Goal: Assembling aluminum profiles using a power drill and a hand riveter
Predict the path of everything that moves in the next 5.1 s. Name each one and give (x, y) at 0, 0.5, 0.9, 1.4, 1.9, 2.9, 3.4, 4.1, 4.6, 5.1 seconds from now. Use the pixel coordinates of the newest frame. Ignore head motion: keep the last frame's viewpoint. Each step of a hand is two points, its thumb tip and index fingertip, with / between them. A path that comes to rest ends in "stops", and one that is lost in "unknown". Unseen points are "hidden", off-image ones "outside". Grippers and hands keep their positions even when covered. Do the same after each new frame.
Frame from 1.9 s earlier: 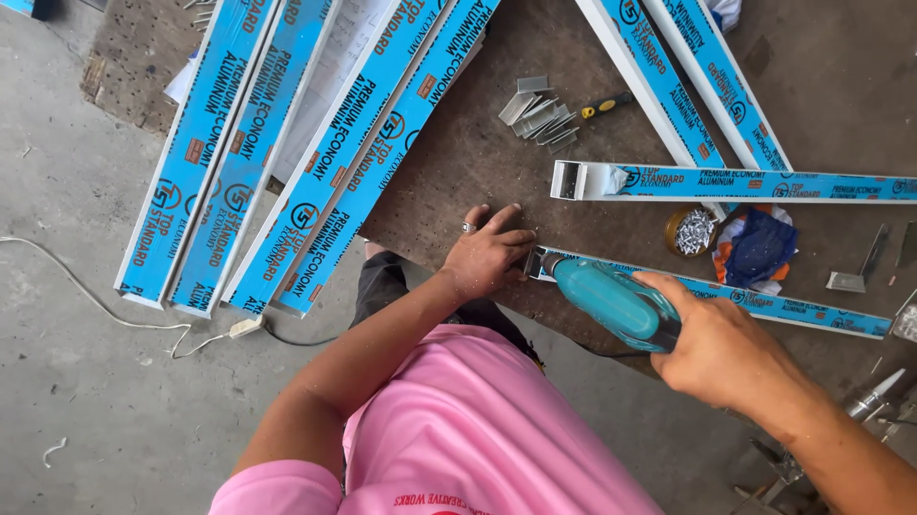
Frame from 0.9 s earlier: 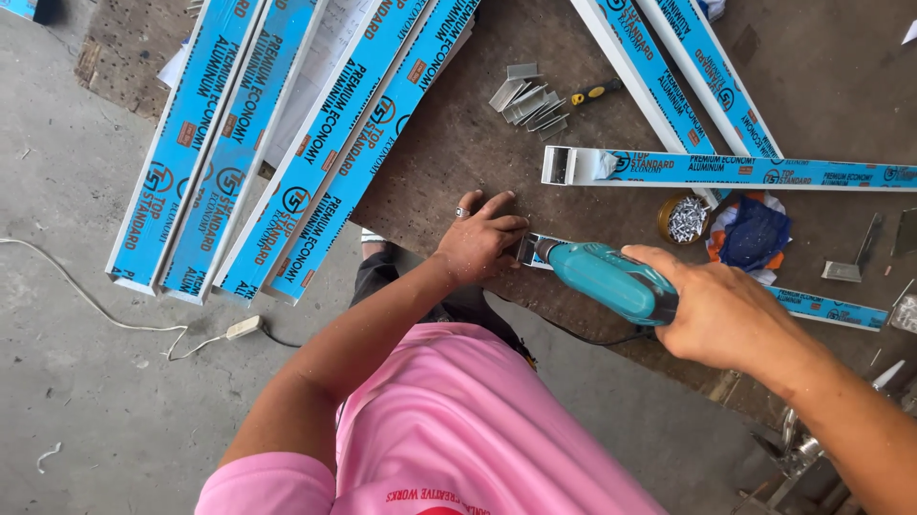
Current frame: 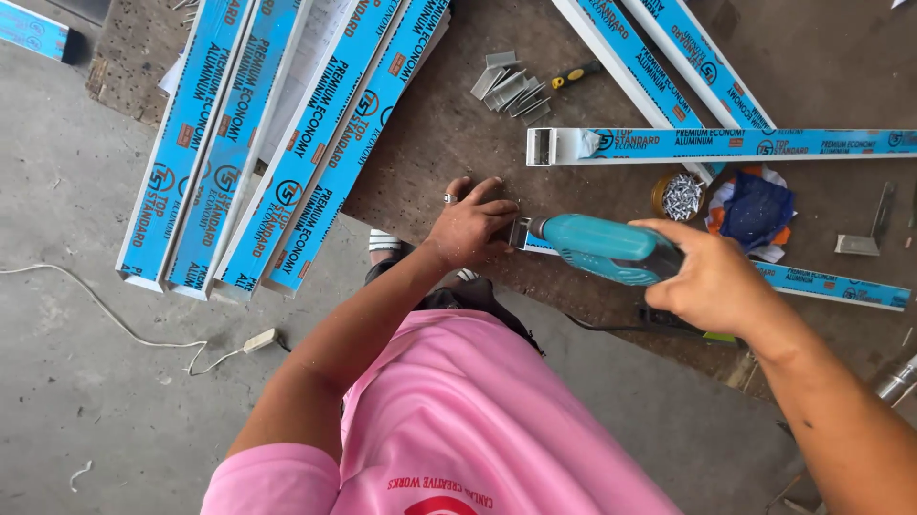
teal power drill: (608, 249) (845, 420) (800, 351) (793, 359) stops
hand riveter with green grips: (712, 335) (712, 335) (712, 335) (681, 321) (585, 336) (575, 362) (568, 330) (570, 329) (571, 340) (583, 362)
aluminum profile with blue film: (759, 275) (736, 275) (762, 276) (816, 283) (810, 299) (812, 320) (803, 308) (810, 308) (819, 314) (817, 318)
left hand: (509, 251)/(516, 214) (513, 255)/(527, 214) (512, 241)/(530, 206) (560, 220)/(547, 207) (594, 238)/(571, 241) (603, 273)/(590, 257) (597, 258)/(586, 245) (590, 248)/(579, 243) (595, 258)/(581, 249) (596, 254)/(574, 255)
right hand: (658, 296)/(630, 233) (849, 464)/(843, 406) (755, 353)/(813, 345) (672, 347)/(690, 317) (547, 342)/(554, 325) (535, 357)/(540, 347) (516, 314)/(522, 323) (521, 314)/(524, 332) (518, 326)/(522, 321) (539, 366)/(567, 321)

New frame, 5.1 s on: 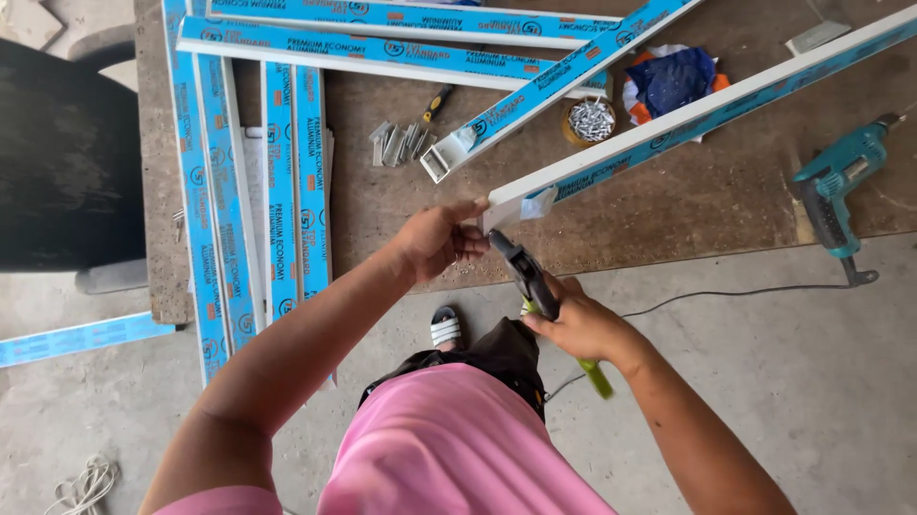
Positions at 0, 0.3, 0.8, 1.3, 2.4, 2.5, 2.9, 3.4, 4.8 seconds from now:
hand riveter with green grips: (539, 290) (524, 270) (583, 241) (592, 225) (712, 212) (712, 212) (712, 212) (731, 202) (768, 147)
aluminum profile with blue film: (699, 120) (691, 114) (737, 101) (801, 69) (705, 66) (684, 92) (720, 131) (709, 133) (709, 133)
blue and orange cloth: (672, 82) (672, 82) (672, 82) (672, 82) (474, 232) (417, 344) (653, 183) (683, 90) (683, 90)
left hand: (488, 202)/(485, 217) (487, 194)/(479, 212) (530, 183)/(530, 191) (544, 166)/(541, 175) (535, 106)/(524, 131) (524, 130)/(514, 149) (450, 254)/(459, 219) (579, 125)/(580, 125) (771, 50)/(773, 32)
right hand: (524, 320)/(537, 273) (499, 290)/(516, 277) (565, 265)/(587, 246) (583, 254)/(578, 221) (459, 232)/(465, 204) (401, 335)/(391, 329) (657, 163)/(664, 143) (679, 238)/(699, 198) (766, 152)/(752, 197)

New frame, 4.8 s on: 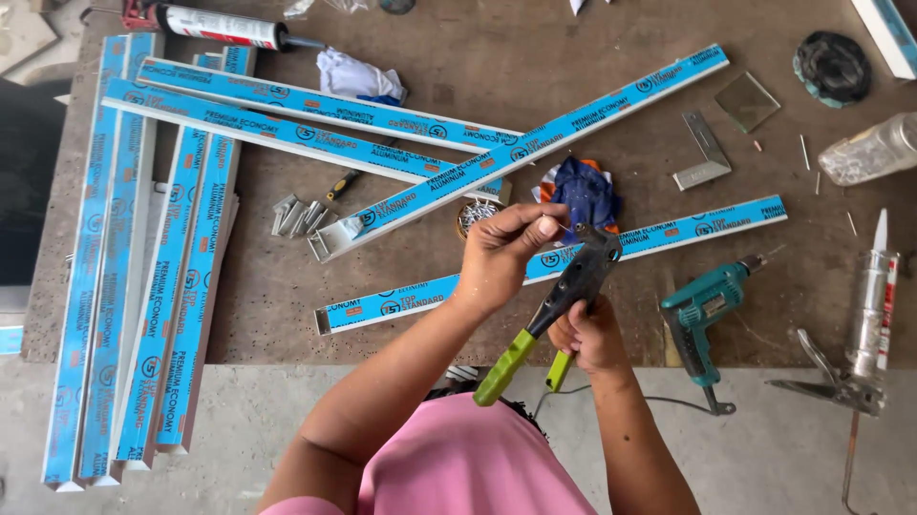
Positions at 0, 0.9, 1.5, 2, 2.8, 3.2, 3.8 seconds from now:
hand riveter with green grips: (565, 300) (567, 197) (584, 213) stops
aluminum profile with blue film: (556, 262) (555, 264) (544, 272) (508, 287) (523, 288) stops
left hand: (556, 222)/(562, 206) (502, 299)/(504, 290) (347, 339)/(330, 304) (338, 341)/(327, 313) (342, 362)/(341, 330) (335, 366)/(335, 332) (320, 352)/(313, 319)
right hand: (577, 298)/(572, 334) (554, 215)/(576, 181) (341, 319)/(341, 315) (327, 331)/(334, 323) (340, 330)/(342, 320) (341, 329)/(342, 318) (321, 346)/(324, 323)

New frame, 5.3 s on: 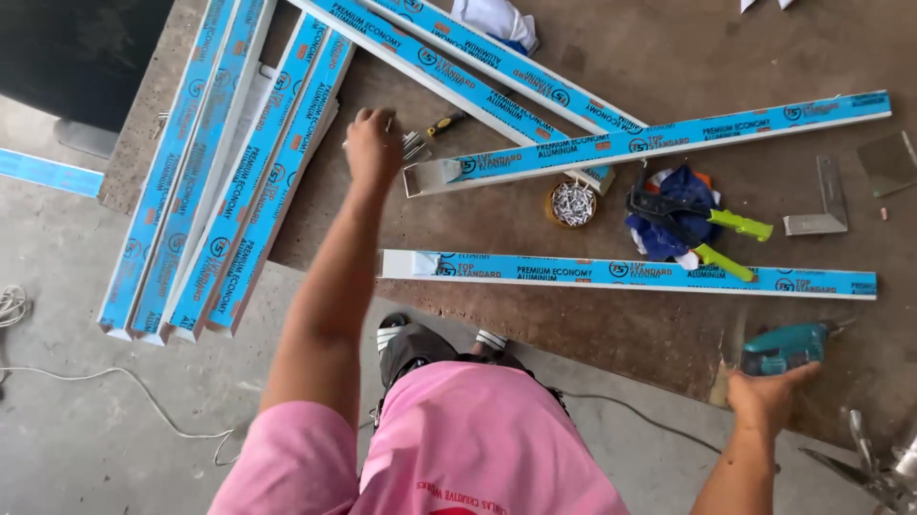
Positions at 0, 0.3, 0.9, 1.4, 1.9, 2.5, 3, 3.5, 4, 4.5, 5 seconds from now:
teal power drill: (782, 351) (819, 397) (496, 261) (405, 239) (400, 241) (353, 243) (379, 249) (378, 254) (381, 265) (382, 248) (377, 251)
aluminum profile with blue film: (628, 273) (628, 273) (527, 266) (582, 261) (582, 267) (586, 266) (587, 270) (585, 266) (589, 269) (579, 263) (575, 263)
left hand: (391, 122)/(396, 114) (422, 150)/(426, 142) (431, 259)/(435, 254) (463, 274)/(469, 265) (465, 293)/(469, 285) (471, 288)/(474, 281) (469, 292)/(471, 284) (473, 294)/(473, 286) (473, 291)/(472, 284) stops
right hand: (729, 370)/(823, 370) (773, 420)/(853, 416) (533, 318)/(512, 235) (426, 265)/(408, 219) (418, 262)/(401, 215) (374, 257)/(358, 219) (409, 267)/(377, 219) (414, 257)/(371, 223) (427, 262)/(369, 240) (412, 266)/(381, 220) (401, 267)/(377, 223)

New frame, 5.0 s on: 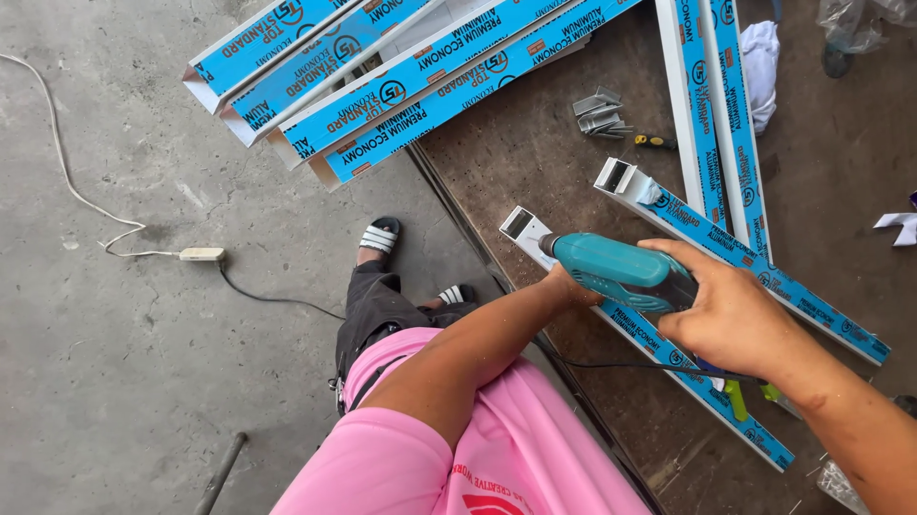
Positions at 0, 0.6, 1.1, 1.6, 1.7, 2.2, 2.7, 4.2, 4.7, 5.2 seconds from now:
teal power drill: (622, 273) (606, 282) (595, 304) (710, 307) (729, 307) (659, 294) (656, 288) (656, 284) (682, 293) (654, 279)
aluminum profile with blue film: (645, 335) (558, 251) (537, 254) (646, 347) (650, 345) (675, 369) (675, 369) (686, 369) (616, 318) (663, 357)
left hand: (575, 307)/(573, 300) (650, 290)/(646, 283) (614, 291)/(614, 277) (591, 294)/(597, 295) (609, 284)/(624, 277) (581, 330)/(588, 310) (580, 297)/(571, 290) (524, 253)/(520, 228) (526, 239)/(519, 217) (542, 245)/(525, 224)
right hand: (671, 324)/(639, 247) (660, 331)/(618, 247) (663, 356)/(604, 272) (734, 378)/(734, 294) (740, 362)/(705, 315) (656, 343)/(642, 314) (655, 337)/(641, 310) (660, 336)/(635, 309) (693, 350)/(666, 312) (681, 325)/(675, 265)

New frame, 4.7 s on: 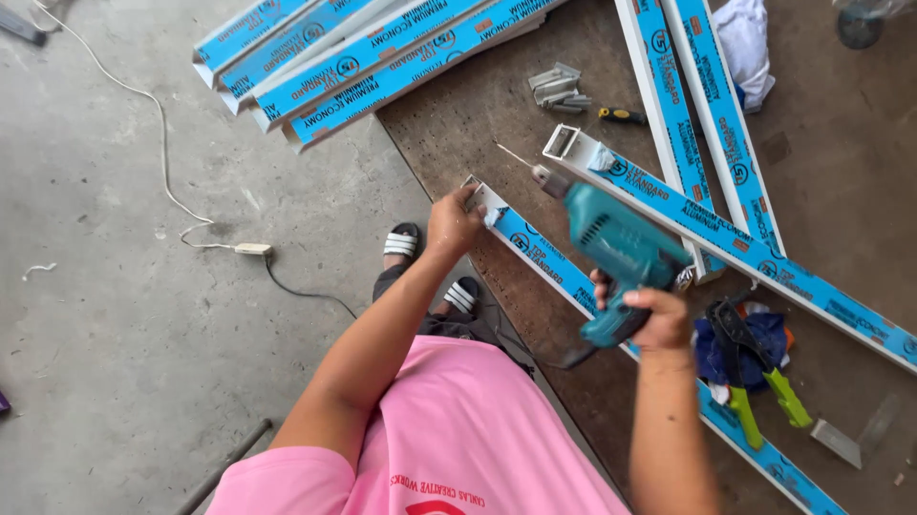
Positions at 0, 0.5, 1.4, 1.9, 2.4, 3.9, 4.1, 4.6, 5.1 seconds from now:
teal power drill: (619, 243) (554, 205) (523, 189) (513, 179) (511, 181) (578, 199) (643, 263) (621, 312) (526, 284)
aluminum profile with blue film: (587, 298) (626, 339) (616, 333) (619, 335) (616, 336) (605, 329) (597, 321) (534, 201) (534, 201)
small metal angle bracket: (471, 187) (476, 189) (475, 187) (477, 187) (475, 186) (473, 186) (474, 193) (477, 211) (480, 229)
left hand: (482, 204)/(479, 184) (494, 207)/(480, 187) (492, 206)/(481, 189) (491, 204)/(482, 188) (491, 203)/(480, 188) (490, 205)/(476, 187) (480, 199)/(475, 186) (485, 119)/(491, 106) (475, 235)/(490, 219)
right hand: (630, 306)/(604, 267) (579, 252)/(579, 193) (542, 235)/(548, 171) (542, 225)/(533, 157) (535, 234)/(537, 160) (616, 256)/(608, 186) (659, 318)/(685, 241) (614, 375)/(661, 310) (530, 338)/(558, 280)

